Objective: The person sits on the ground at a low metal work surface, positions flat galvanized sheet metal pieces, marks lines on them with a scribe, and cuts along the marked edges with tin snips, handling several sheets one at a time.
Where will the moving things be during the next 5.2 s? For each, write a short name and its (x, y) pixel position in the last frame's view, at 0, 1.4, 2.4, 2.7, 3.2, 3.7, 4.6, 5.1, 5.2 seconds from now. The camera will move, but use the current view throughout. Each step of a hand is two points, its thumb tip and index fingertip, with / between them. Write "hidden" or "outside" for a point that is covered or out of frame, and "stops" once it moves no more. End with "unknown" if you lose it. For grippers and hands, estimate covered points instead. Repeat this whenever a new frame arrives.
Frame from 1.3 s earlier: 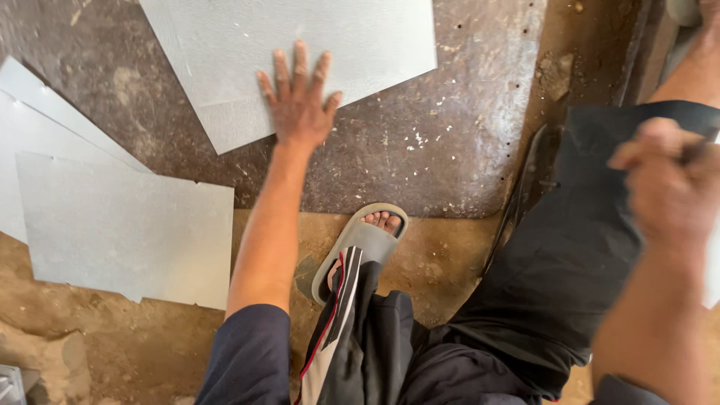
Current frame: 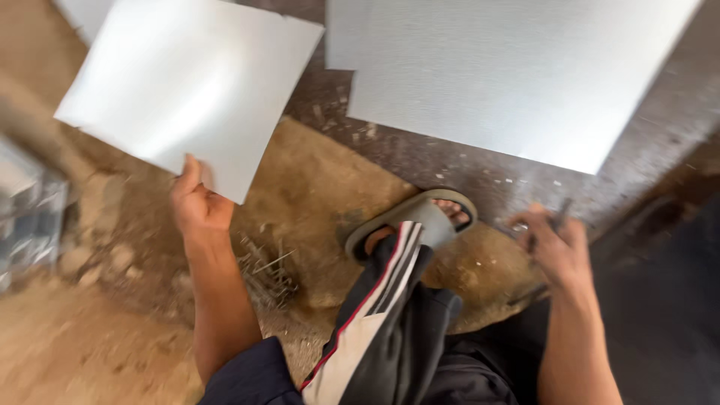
galvanized metal sheet: (189, 88) (197, 106) stops
galvanized metal sheet: (512, 62) (487, 75) (503, 188) (499, 82) (482, 99) (479, 117) (466, 120) (481, 111) (484, 109)
dark metal scribe: (559, 216) (631, 150) (643, 168) (647, 174) (601, 181) (572, 194) (573, 193) (590, 261) (528, 231)
left hand: (190, 156)/(191, 140) (357, 99)/(347, 93) (363, 119)/(357, 115) (357, 108)/(348, 94) (348, 131)/(333, 104) (355, 147)/(337, 106) (357, 145)/(338, 106) stops
right hand: (529, 205)/(511, 226) (602, 159)/(614, 153) (592, 174)/(605, 167) (610, 163)/(622, 183) (581, 181)/(609, 167) (551, 202)/(592, 175) (556, 200)/(595, 175) (547, 209)/(542, 210) (506, 195)/(496, 216)

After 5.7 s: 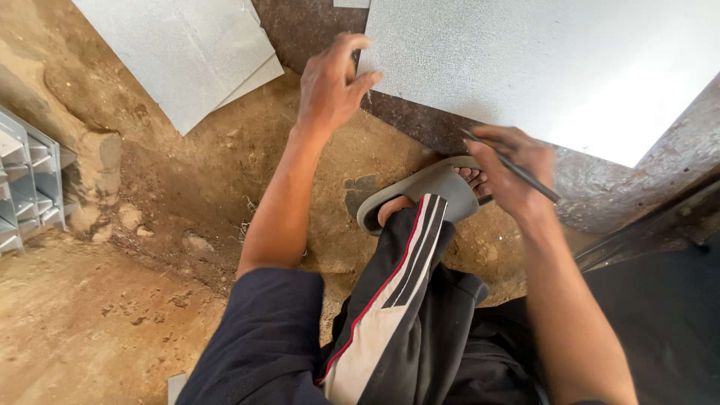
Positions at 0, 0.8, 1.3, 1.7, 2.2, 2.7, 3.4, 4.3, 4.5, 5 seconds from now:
dark metal scribe: (512, 166) (445, 125) (440, 125) (423, 134) (538, 189) (577, 216) (564, 200) (577, 200) (574, 199) (630, 189)
left hand: (382, 74)/(368, 39) (404, 76)/(390, 38) (403, 77)/(392, 27) (399, 68)/(399, 7) (393, 74)/(390, 23) (578, 126)/(597, 94) (588, 95)/(602, 86) (586, 98)/(593, 86) (580, 101)/(598, 80) (582, 109)/(603, 85)
right hand: (477, 144)/(480, 136) (412, 106)/(412, 96) (410, 107)/(412, 96) (408, 108)/(411, 111) (514, 152)/(516, 146) (579, 177)/(579, 168) (573, 167)/(568, 166) (579, 164)/(571, 160) (578, 165)/(572, 166) (621, 184)/(631, 163)

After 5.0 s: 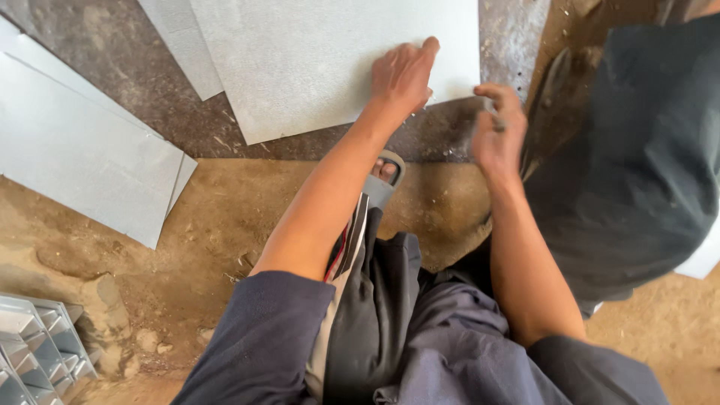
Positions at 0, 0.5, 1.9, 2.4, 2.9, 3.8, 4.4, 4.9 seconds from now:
galvanized metal sheet: (338, 47) (348, 24) hidden (334, 91) (341, 13) (324, 37) (332, 52) (338, 57)
dark metal scribe: (493, 113) (507, 109) hidden hidden hidden (530, 24) (486, 47) (477, 51)
left hand: (425, 76)/(425, 53) (246, 101)/(212, 89) (227, 88)/(218, 72) (281, 114)/(272, 110) (282, 96)/(262, 79) (243, 113)/(238, 99) (276, 142)/(240, 117) (282, 142)/(243, 115)
right hand: (486, 112)/(478, 94) (479, 93)/(465, 98) unknown

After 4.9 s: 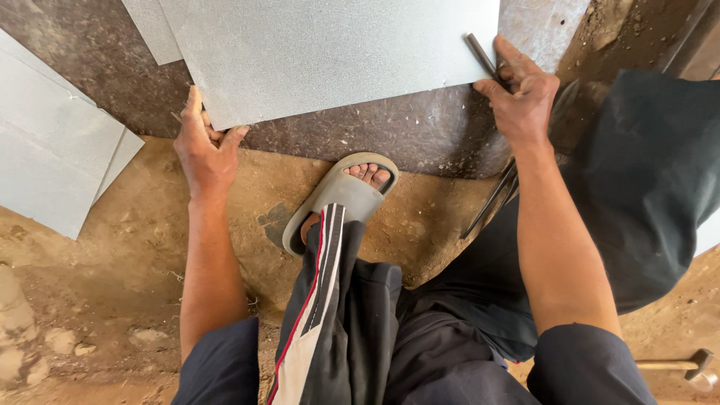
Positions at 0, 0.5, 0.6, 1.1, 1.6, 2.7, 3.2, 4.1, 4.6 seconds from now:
galvanized metal sheet: (335, 39) (352, 32) (349, 32) (340, 33) (332, 33) stops
dark metal scribe: (486, 62) (487, 57) (486, 57) (494, 152) (409, 151) (303, 126) (291, 150) (477, 143) (467, 128)
left hand: (244, 125)/(196, 86) (244, 122)/(190, 86) (245, 122)/(190, 84) (243, 121)/(190, 82) (246, 92)/(226, 74) (248, 96)/(221, 44) unknown
right hand: (475, 80)/(501, 34) (478, 78)/(499, 39) (478, 80)/(500, 42) (442, 108)/(448, 110) (370, 136)/(379, 132) (271, 121)/(273, 114) (262, 129)/(278, 142) (461, 109)/(452, 105) (454, 93)/(450, 92)

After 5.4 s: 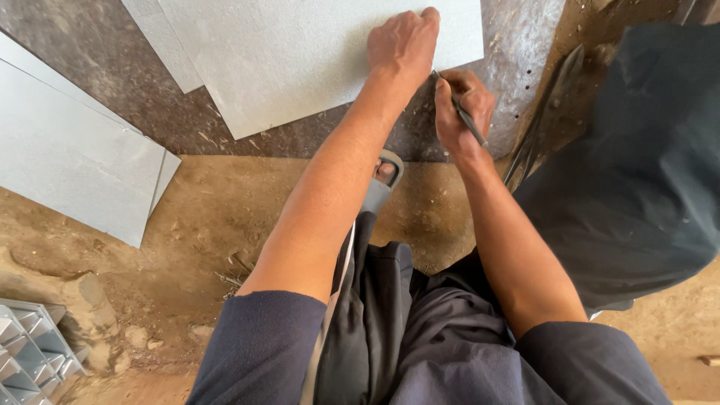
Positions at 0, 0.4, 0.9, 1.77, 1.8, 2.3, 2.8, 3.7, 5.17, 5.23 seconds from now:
galvanized metal sheet: (321, 43) (321, 43) (317, 14) (219, 82) (201, 87) (56, 166) (51, 168) (34, 175) stops
dark metal scribe: (462, 113) (470, 111) (510, 51) (424, 166) (431, 156) (573, 100) (611, 303) hidden hidden hidden
left hand: (424, 26)/(423, 21) (420, 29)/(422, 20) (319, 52)/(287, 20) (225, 146)/(223, 134) (201, 148)/(198, 138) (73, 224)/(42, 239) unknown
right hand: (443, 80)/(442, 77) (448, 79)/(449, 75) (505, 31)/(509, 2) (400, 165)/(402, 184) (408, 158)/(411, 175) (555, 127)/(545, 145) (608, 296)/(604, 309) (467, 15)/outside outside outside

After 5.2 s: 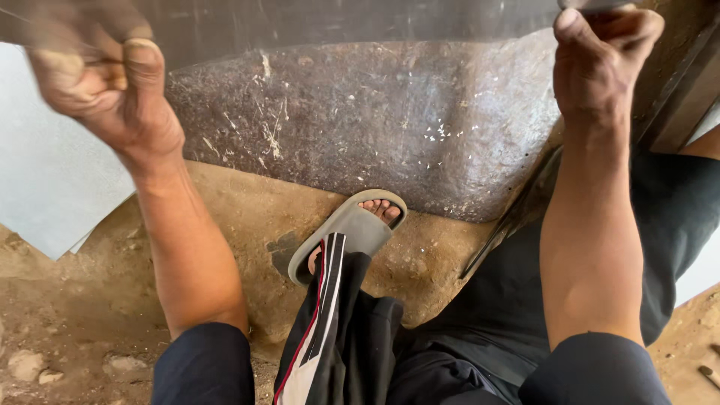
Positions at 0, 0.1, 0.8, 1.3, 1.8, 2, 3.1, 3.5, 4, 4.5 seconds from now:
galvanized metal sheet: (349, 17) (360, 14) (337, 35) outside (347, 67) (349, 82) (367, 86) (353, 80) (343, 95) (343, 95)
left hand: (150, 46)/(64, 0) (168, 43)/(88, 3) (253, 70)/(222, 41) (238, 73)/(208, 47) (233, 107)/(205, 72) (229, 121)/(211, 100) (251, 139)/(206, 97) (332, 141)/(314, 102) (392, 115)/(399, 117) (384, 117)/(396, 121)
right hand: (571, 12)/(608, 19) (568, 22)/(599, 30) (475, 94)/(486, 94) (450, 87)/(471, 102) (464, 108)/(486, 88) (462, 120)/(491, 90) (461, 135)/(482, 100) (466, 132)/(489, 96) (502, 129)/(514, 111) (486, 230)/(515, 232)

